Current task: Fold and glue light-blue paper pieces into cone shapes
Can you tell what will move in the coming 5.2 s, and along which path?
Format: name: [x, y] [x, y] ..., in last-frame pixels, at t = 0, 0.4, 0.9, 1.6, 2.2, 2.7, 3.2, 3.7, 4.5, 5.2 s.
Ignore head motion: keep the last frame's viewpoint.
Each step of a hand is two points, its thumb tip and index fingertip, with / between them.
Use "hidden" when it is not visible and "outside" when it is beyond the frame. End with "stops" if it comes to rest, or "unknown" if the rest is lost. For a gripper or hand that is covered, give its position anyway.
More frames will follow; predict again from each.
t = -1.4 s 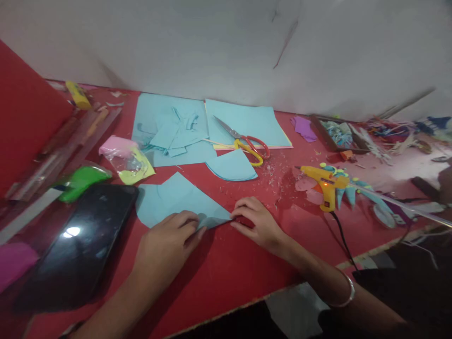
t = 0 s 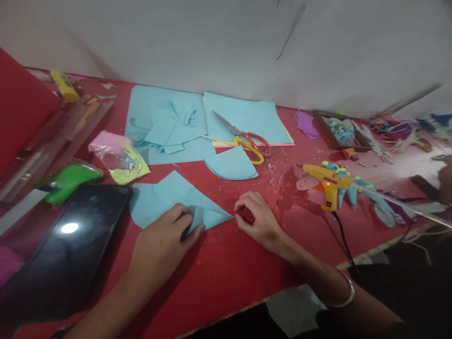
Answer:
light-blue paper sector: [209, 214] [210, 218] [208, 215] [208, 216] [207, 215] [209, 225] [206, 220] [206, 220] [206, 217] [207, 223]
left hand: [198, 224]/[189, 232] [197, 233]/[197, 234] [195, 226]/[188, 235] [194, 225]/[186, 234] [189, 227]/[182, 241] [194, 238]/[198, 237] [194, 230]/[181, 245] [191, 233]/[180, 247] [181, 251]/[213, 239] [196, 241]/[184, 256]
right hand: [240, 214]/[236, 215] [235, 221]/[233, 228] [230, 217]/[234, 222] [232, 216]/[235, 220] [235, 216]/[232, 218] [229, 225]/[226, 228] [226, 220]/[228, 223] [226, 221]/[230, 223] [226, 220]/[231, 223] [231, 226]/[233, 231]

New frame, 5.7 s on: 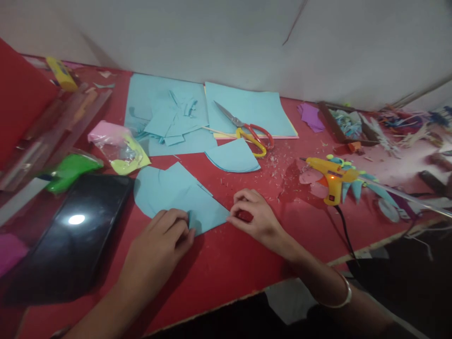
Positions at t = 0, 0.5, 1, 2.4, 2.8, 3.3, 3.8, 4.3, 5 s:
light-blue paper sector: [206, 214] [206, 215] [211, 212] [208, 214] [210, 219] [208, 210] [204, 259] [220, 228] [214, 223]
left hand: [191, 227]/[185, 243] [186, 226]/[186, 232] [180, 229]/[202, 218] [163, 248]/[191, 234] [185, 235]/[199, 219] [186, 225]/[201, 221] [194, 220]/[204, 208] [199, 238]/[208, 228] [192, 247]/[186, 247]
right hand: [228, 216]/[233, 220] [232, 213]/[234, 216] [241, 210]/[235, 210] [226, 228]/[224, 226] [220, 240]/[209, 214] [223, 228]/[221, 230] [232, 236]/[220, 241] [227, 232]/[217, 232] [216, 232]/[225, 234]

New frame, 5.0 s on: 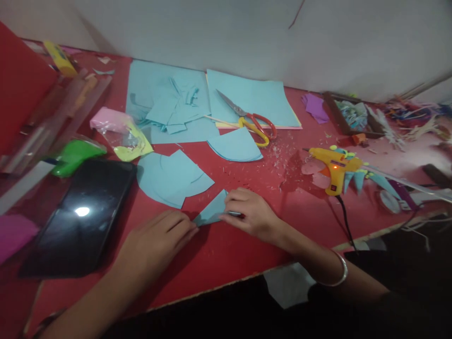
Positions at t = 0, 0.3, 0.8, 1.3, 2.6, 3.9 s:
left hand: [195, 230]/[188, 232] [191, 223]/[189, 229] [195, 227]/[192, 223] [192, 223]/[194, 220] [180, 218]/[204, 213] [180, 217]/[208, 203]
right hand: [218, 217]/[226, 220] [217, 211]/[228, 216] [216, 208]/[225, 215] [217, 206]/[225, 213] [209, 250]/[198, 228] [224, 223]/[207, 200]

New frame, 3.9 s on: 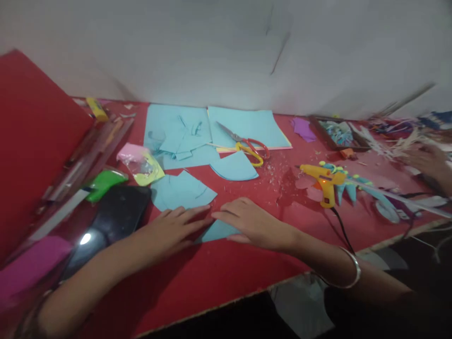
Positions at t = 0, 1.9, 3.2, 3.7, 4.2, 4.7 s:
light-blue paper sector: [219, 230] [227, 213] stops
yellow hot glue gun: [326, 180] [327, 168] [257, 217] [263, 210] [260, 217] [266, 208]
left hand: [188, 233]/[213, 219] [197, 224]/[221, 220] [198, 225]/[218, 219] [201, 225]/[218, 219] [200, 226]/[218, 219] [202, 223]/[218, 219]
right hand: [228, 237]/[212, 215] [314, 188]/[319, 184] [263, 226]/[267, 220] [274, 219]/[277, 219] [271, 226]/[278, 230] [276, 218]/[282, 220]

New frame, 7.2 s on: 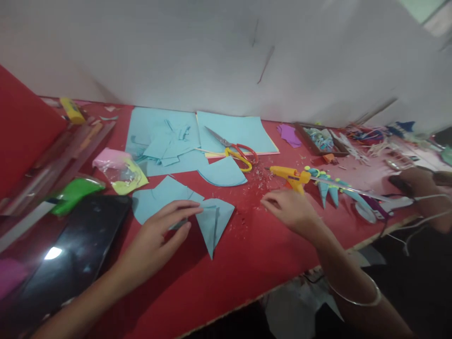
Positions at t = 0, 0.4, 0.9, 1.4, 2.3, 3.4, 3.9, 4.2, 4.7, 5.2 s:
light-blue paper sector: [214, 221] [214, 222] [210, 212] [191, 197] [193, 202] [214, 193] stops
left hand: [191, 222]/[204, 213] [197, 214]/[194, 192] [201, 203]/[195, 179] [186, 195]/[174, 170] [197, 204]/[196, 206] [197, 204]/[197, 205] [194, 199]/[196, 207] [192, 197]/[192, 209] [186, 197]/[192, 205] [188, 199]/[192, 208]
right hand: [263, 200]/[265, 211] [244, 185]/[244, 193] [257, 172]/[255, 178] [198, 203]/[199, 211] [193, 213]/[203, 221] [201, 198]/[205, 198] [202, 195]/[206, 198] [203, 193]/[207, 196] [205, 192]/[207, 195] [207, 190]/[208, 194]

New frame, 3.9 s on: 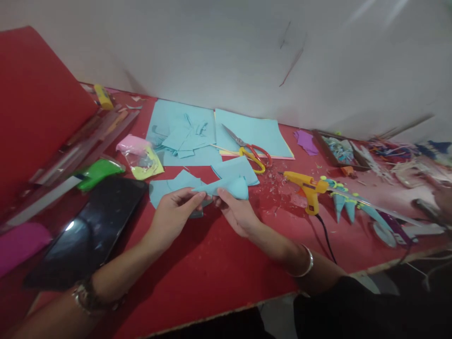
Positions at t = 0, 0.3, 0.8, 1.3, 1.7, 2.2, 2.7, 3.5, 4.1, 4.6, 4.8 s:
left hand: [207, 192]/[207, 200] [205, 190]/[204, 202] [200, 189]/[204, 198] [201, 192]/[204, 201] [203, 192]/[199, 191] [199, 188]/[199, 194] [191, 182]/[190, 193] unknown
right hand: [216, 190]/[219, 193] [216, 188]/[219, 191] [219, 186]/[219, 190] [221, 185]/[221, 189] [218, 187]/[219, 194] [220, 188]/[218, 194] [221, 187]/[221, 193] [222, 188]/[221, 199] [220, 187]/[224, 200] [224, 184]/[227, 198] [228, 185]/[230, 195]

